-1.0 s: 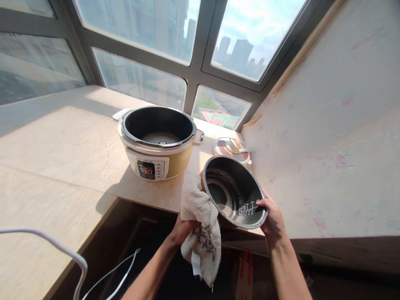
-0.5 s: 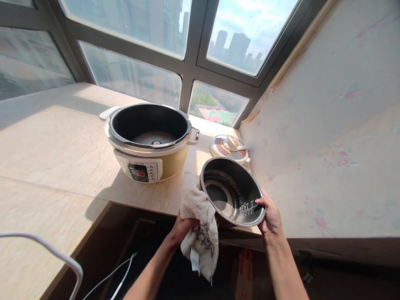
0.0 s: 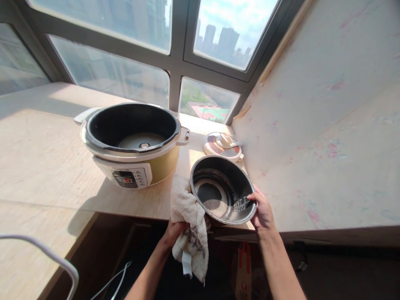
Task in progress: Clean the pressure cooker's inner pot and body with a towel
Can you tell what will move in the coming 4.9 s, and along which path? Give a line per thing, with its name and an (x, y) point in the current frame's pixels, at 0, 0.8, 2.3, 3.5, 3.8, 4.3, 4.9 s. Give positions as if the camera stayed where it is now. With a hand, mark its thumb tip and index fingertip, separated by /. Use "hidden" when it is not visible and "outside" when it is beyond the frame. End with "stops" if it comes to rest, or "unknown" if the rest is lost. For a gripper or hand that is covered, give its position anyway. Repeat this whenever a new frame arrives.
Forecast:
stained white towel: (190, 227) hidden (184, 197) (186, 193) (185, 190) (187, 186) (190, 187)
right hand: (246, 196)/(245, 180) (244, 196)/(250, 184) (248, 193)/(241, 175) (242, 205)/(242, 185) (244, 200)/(241, 181) (245, 170)/(241, 168) (235, 203)/(251, 189)

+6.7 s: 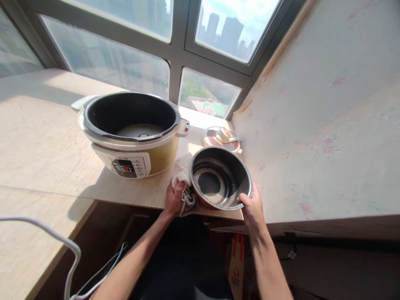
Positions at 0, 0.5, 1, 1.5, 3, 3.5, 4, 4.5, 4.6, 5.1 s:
stained white towel: (184, 182) (184, 183) (184, 183) (183, 185) (182, 189) (183, 184) (185, 183) (190, 187) stops
left hand: (183, 179)/(185, 177) (182, 179)/(183, 177) (181, 179)/(182, 179) (180, 180)/(182, 180) (180, 179)/(181, 181) (183, 183)/(183, 182) (187, 180)/(189, 174) (194, 187)/(189, 179) stops
right hand: (238, 195)/(241, 178) (241, 179)/(236, 163) (254, 166)/(247, 166) unknown

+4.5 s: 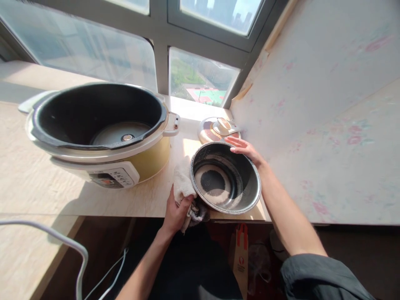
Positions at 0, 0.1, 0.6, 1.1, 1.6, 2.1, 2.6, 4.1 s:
stained white towel: (187, 192) (186, 190) (186, 190) (183, 191) (187, 193) (195, 201) (183, 198) (201, 171)
left hand: (191, 192)/(186, 181) (191, 193)/(186, 184) (189, 191)/(184, 184) (184, 188)/(181, 185) (188, 182)/(187, 180) (197, 191)/(189, 184) (180, 193)/(172, 188) (205, 173)/(208, 173)
right hand: (233, 147)/(229, 140) (238, 141)/(238, 138) (243, 192)/(252, 181) (244, 197)/(244, 179) (251, 172)/(242, 160) (240, 144)/(234, 140) (260, 173)/(258, 172) (242, 181)/(240, 168)

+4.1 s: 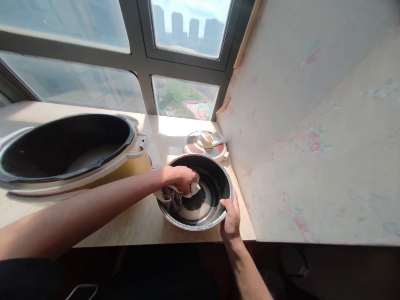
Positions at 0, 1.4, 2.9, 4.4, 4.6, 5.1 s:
stained white towel: (181, 190) (198, 222) (176, 175) (213, 216) (195, 223) (182, 197)
left hand: (185, 191)/(189, 191) (222, 203)/(223, 195) (191, 187)/(188, 192) (206, 217)/(216, 218) (190, 221)/(203, 226) (187, 187)/(186, 193)
right hand: (220, 199)/(220, 184) (229, 195)/(230, 187) (228, 201)/(226, 192) (236, 206)/(231, 195) (236, 204)/(232, 195) (234, 203)/(230, 193)

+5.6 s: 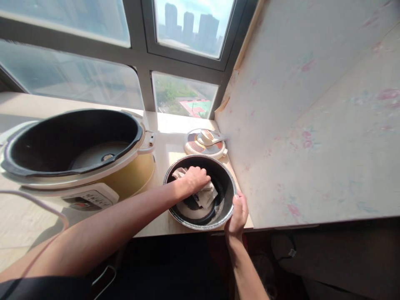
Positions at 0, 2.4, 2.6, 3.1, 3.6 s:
stained white towel: (200, 190) (203, 208) (193, 205) (196, 207) (210, 184)
left hand: (203, 181)/(204, 182) (194, 201)/(212, 204) (186, 197)/(204, 201) (189, 199)/(207, 203) (201, 180)/(216, 168)

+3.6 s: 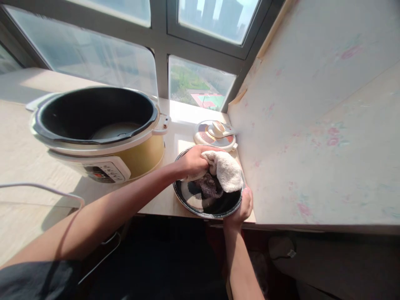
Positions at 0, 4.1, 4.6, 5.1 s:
dark metal inner pot: (208, 187) hidden hidden (215, 174)
stained white towel: (219, 172) hidden hidden (166, 171)

